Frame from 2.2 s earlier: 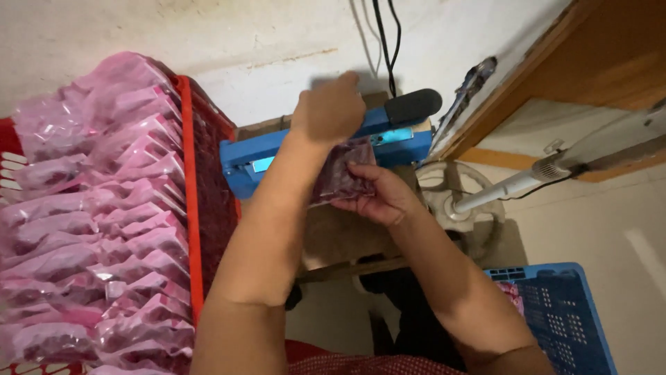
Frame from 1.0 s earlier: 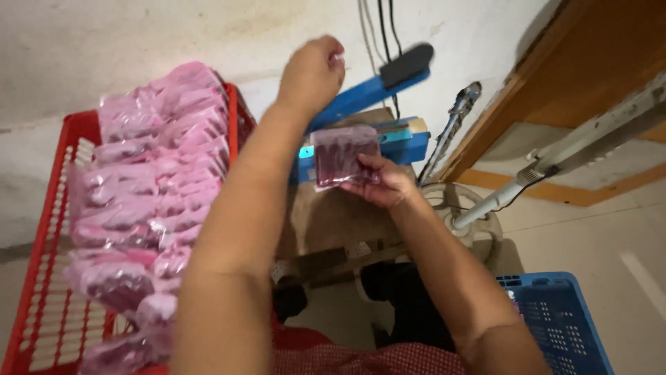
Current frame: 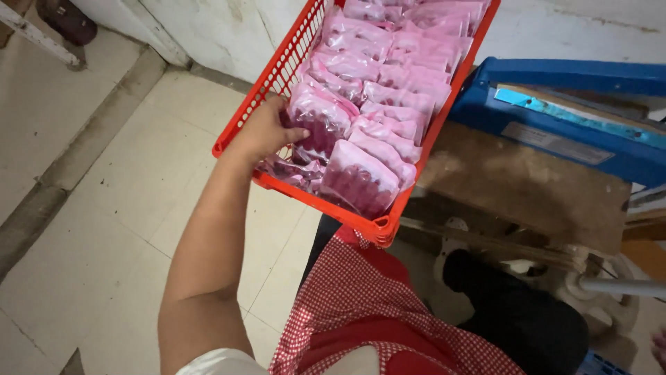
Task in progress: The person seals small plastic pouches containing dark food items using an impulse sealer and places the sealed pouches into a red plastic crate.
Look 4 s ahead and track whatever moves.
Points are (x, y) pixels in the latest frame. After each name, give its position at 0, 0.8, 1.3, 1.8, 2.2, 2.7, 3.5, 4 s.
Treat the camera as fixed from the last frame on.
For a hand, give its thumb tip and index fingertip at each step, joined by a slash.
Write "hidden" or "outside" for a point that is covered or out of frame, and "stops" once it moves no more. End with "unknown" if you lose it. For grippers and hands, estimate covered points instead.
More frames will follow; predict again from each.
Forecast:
pink pouch of dark food: (317, 123) (426, 96) (561, 189) (602, 228) (570, 150) (564, 134) (567, 149) (570, 141)
left hand: (306, 136)/(293, 116) (401, 86)/(382, 85) (530, 164)/(530, 157) (574, 187)/(568, 187) (542, 110)/(531, 114) (632, 31)/(611, 35) (656, 85)/(614, 98) outside/(625, 81)

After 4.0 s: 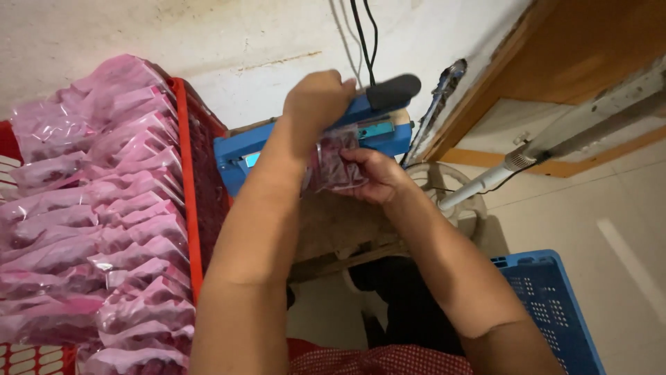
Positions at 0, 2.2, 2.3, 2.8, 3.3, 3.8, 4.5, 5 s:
pink pouch of dark food: (333, 161) (300, 184) (299, 201) (310, 219) (320, 214) stops
pink pouch of dark food: (50, 319) hidden hidden (73, 319) (49, 341) (211, 278) (371, 270) (375, 254)
right hand: (341, 151)/(331, 153) (331, 208)/(306, 186) (308, 206)/(304, 185) (318, 225)/(315, 197) (285, 258)/(275, 231) (247, 238)/(240, 234) (403, 322)/(361, 256) (379, 285)/(357, 236)

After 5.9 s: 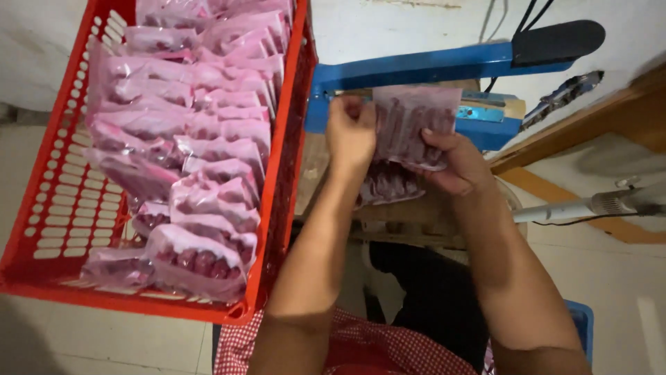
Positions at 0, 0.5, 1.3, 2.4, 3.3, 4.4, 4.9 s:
blue impulse sealer with lever: (427, 81) (434, 77) (420, 94) (418, 100) (436, 75) (426, 79) (426, 79)
pink pouch of dark food: (414, 127) (418, 125) (422, 135) (423, 139) (428, 125) (369, 168) (390, 165)
pink pouch of dark food: (130, 175) (130, 175) (130, 175) (130, 175) (130, 175) (146, 180) (92, 182)
left hand: (370, 101)/(361, 100) (490, 17)/(474, 25) (472, 53)/(460, 64) (466, 64)/(461, 66) (480, 6)/(479, 0) (137, 176)/(113, 174) (54, 170)/(7, 180)
right hand: (418, 125)/(415, 119) (424, 130)/(417, 116) (424, 130)/(412, 120) (429, 130)/(418, 119) (425, 125)/(413, 114) (367, 192)/(370, 166) (266, 206)/(265, 148)

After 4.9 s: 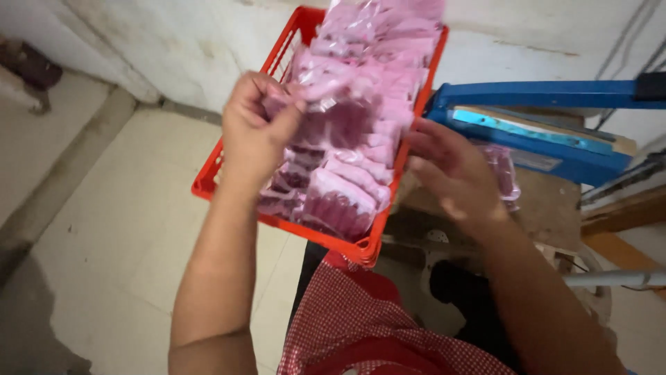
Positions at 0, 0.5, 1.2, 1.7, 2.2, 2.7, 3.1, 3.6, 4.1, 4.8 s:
blue impulse sealer with lever: (536, 115) (536, 115) (536, 115) (536, 115) (536, 115) (536, 115) (528, 122) (525, 123) (538, 110) (525, 124)
pink pouch of dark food: (328, 112) (445, 178) (546, 242) (549, 219) (519, 150) (509, 146) (521, 151) (511, 157) (509, 149) (512, 153)
left hand: (303, 103)/(284, 101) (411, 150)/(392, 157) (522, 228)/(519, 223) (528, 196)/(526, 196) (476, 118)/(478, 126) (598, 41)/(568, 55) (601, 91)/(565, 92) (595, 93)/(552, 104) (613, 75)/(564, 93) (585, 85)/(587, 87)
right hand: (413, 164)/(417, 125) (501, 146)/(486, 148) (550, 279)/(531, 225) (545, 225)/(559, 198) (528, 143)/(521, 142) (523, 143)/(513, 141) (524, 145)/(509, 141) (518, 141)/(502, 149) (518, 142)/(502, 148) (520, 146)/(508, 143)

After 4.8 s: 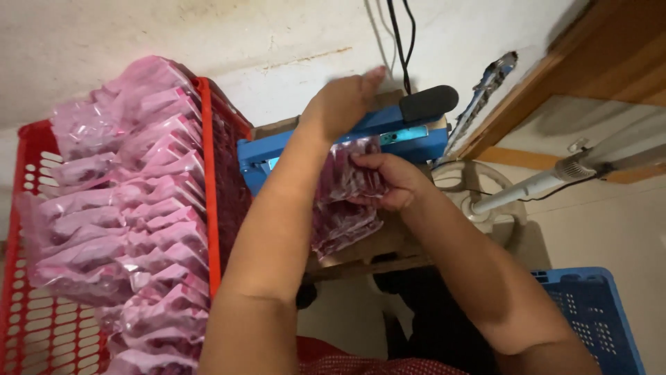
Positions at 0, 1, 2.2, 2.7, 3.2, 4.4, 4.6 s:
pink pouch of dark food: (351, 171) (323, 201) (321, 223) stops
pink pouch of dark food: (83, 281) hidden (22, 315) (278, 319) (334, 311) (375, 314) (402, 310)
right hand: (354, 162)/(344, 160) (319, 201)/(339, 166) (280, 289)/(280, 246) (311, 268)/(317, 260) (371, 321)/(361, 259) (448, 314)/(422, 247) (423, 352)/(398, 274)

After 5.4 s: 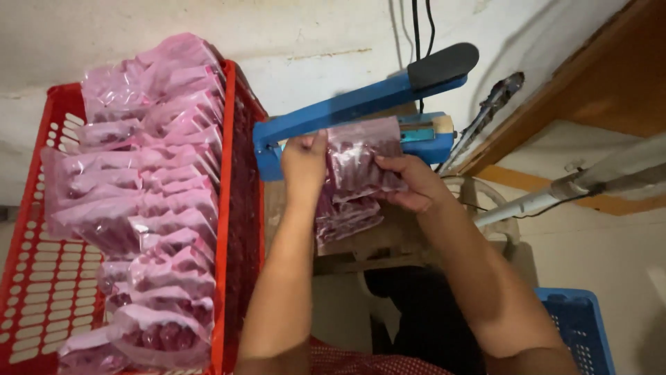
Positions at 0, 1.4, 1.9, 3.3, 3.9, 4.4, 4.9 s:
blue impulse sealer with lever: (356, 112) (359, 126) (360, 120) stops
pink pouch of dark food: (364, 158) (370, 163) (363, 159) (363, 160) (336, 193) (280, 212) (282, 212)
left hand: (319, 134)/(321, 147) (401, 80)/(382, 98) (395, 62)/(377, 82) (331, 101)/(330, 97) (297, 372)/(298, 359) (38, 279)/(27, 269) (124, 239)/(109, 226)
right hand: (373, 154)/(372, 153) (374, 153)/(367, 151) (372, 157)/(369, 148) (370, 155)/(362, 151) (335, 188)/(361, 156) (281, 214)/(320, 174) (323, 215)/(346, 174)

